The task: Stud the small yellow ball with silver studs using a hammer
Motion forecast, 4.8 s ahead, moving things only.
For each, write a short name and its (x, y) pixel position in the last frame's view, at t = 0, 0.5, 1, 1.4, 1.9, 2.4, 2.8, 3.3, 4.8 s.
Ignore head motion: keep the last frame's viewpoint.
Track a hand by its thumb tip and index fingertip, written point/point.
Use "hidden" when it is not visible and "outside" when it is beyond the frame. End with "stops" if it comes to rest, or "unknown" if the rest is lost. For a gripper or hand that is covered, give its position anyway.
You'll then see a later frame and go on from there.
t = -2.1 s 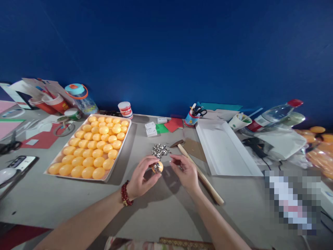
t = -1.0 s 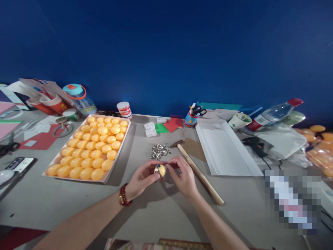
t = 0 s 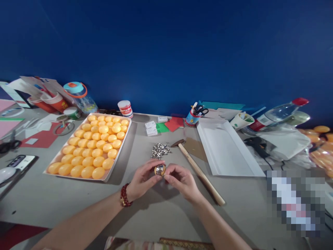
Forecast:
left hand: (159, 177)/(163, 163) (159, 176)/(163, 163) (159, 175)/(164, 161) (160, 174)/(164, 161) (160, 174)/(164, 162) (159, 173)/(163, 162) stops

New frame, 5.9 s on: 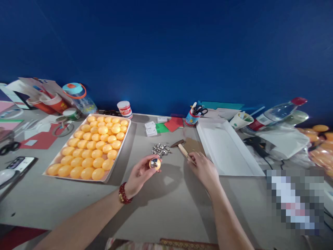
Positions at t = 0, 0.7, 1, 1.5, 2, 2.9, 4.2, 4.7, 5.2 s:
small yellow ball with silver studs: (155, 164) (150, 157) (151, 157) (151, 158) (151, 159) (151, 157) (151, 158) (153, 158) (156, 162)
wooden-handled hammer: (197, 169) (181, 171) (182, 171) (182, 170) (179, 171) (178, 171) (179, 170) (182, 170) (196, 157)
left hand: (155, 168)/(158, 158) (152, 160)/(153, 149) (152, 161)/(153, 149) (153, 161)/(153, 150) (153, 162)/(154, 150) (152, 160)/(153, 149) (152, 163)/(154, 150) (152, 161)/(153, 152) (155, 168)/(156, 155)
right hand: (191, 161)/(189, 158) (179, 171)/(174, 167) (178, 170)/(173, 166) (178, 170)/(172, 165) (177, 171)/(171, 168) (176, 172)/(171, 170) (177, 170)/(172, 166) (180, 168)/(175, 166) (193, 155)/(192, 148)

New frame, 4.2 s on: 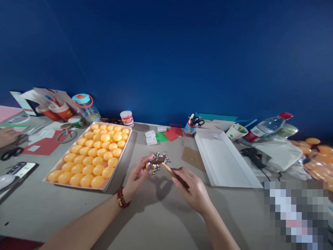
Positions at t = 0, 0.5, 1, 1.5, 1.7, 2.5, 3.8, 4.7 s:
small yellow ball with silver studs: (150, 166) (153, 166) (155, 170) (155, 172) (157, 174) (161, 183) (157, 172) (158, 174)
wooden-handled hammer: (177, 178) (180, 178) (194, 167) (198, 174) (199, 175) (199, 180) stops
left hand: (152, 171)/(154, 158) (151, 170)/(153, 160) (155, 176)/(155, 163) (154, 178)/(156, 167) (154, 179)/(156, 168) (156, 178)/(164, 177) (157, 177)/(159, 166) (157, 178)/(159, 167)
right hand: (176, 179)/(170, 174) (179, 176)/(174, 174) (191, 164)/(190, 158) (194, 168)/(191, 160) (193, 168)/(191, 161) (158, 191)/(159, 175) (173, 167)/(167, 159) (172, 166)/(171, 170)

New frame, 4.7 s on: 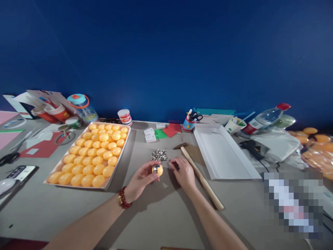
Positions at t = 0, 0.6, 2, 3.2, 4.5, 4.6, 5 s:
silver stud: (169, 162) (171, 168) (166, 175) (164, 175) stops
left hand: (157, 174)/(159, 164) (158, 178)/(160, 166) (159, 180)/(160, 166) stops
right hand: (171, 162)/(171, 166) (173, 167)/(173, 169) (169, 174)/(170, 175) (167, 175)/(168, 178) stops

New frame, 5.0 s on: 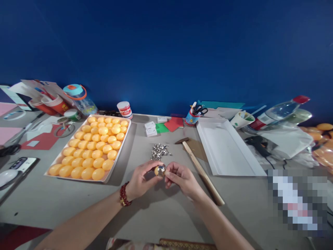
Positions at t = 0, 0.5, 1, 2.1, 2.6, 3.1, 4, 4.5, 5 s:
small yellow ball with silver studs: (160, 171) (160, 171) (160, 170) (156, 163) (150, 158) (147, 156) (148, 157) (148, 157) (152, 157)
wooden-handled hammer: (200, 169) (200, 169) (200, 169) (199, 168) (193, 168) (178, 170) (177, 170) (175, 171) (185, 172)
left hand: (161, 177)/(162, 165) (161, 177)/(162, 165) (161, 177)/(163, 165) (156, 170)/(158, 158) (151, 161)/(153, 151) (148, 158)/(150, 151) (148, 159)/(150, 151) (149, 159)/(151, 150) (150, 163)/(153, 150)
right hand: (167, 172)/(168, 175) (166, 172)/(168, 175) (166, 172)/(168, 175) (190, 161)/(192, 156) (187, 161)/(185, 158) (176, 171)/(174, 169) (175, 171)/(173, 169) (174, 174)/(171, 171) (178, 168)/(179, 168)

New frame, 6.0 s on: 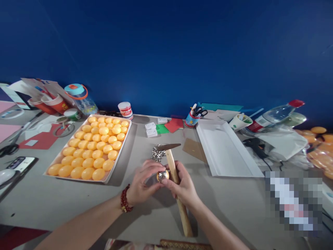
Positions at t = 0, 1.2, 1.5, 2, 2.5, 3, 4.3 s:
small yellow ball with silver studs: (162, 176) (161, 175) (161, 176) (160, 178) (160, 177) (160, 175) (159, 170)
left hand: (163, 183)/(165, 169) (163, 187)/(163, 166) (163, 186)/(164, 169) (164, 188)/(164, 170) (162, 186)/(163, 169) (161, 184)/(163, 166) (160, 177)/(161, 163)
right hand: (162, 179)/(168, 170) (163, 176)/(167, 171) (168, 170)/(166, 172) (164, 173)/(165, 173) (165, 171)/(165, 172) (164, 170)/(164, 172) (175, 163)/(173, 167)

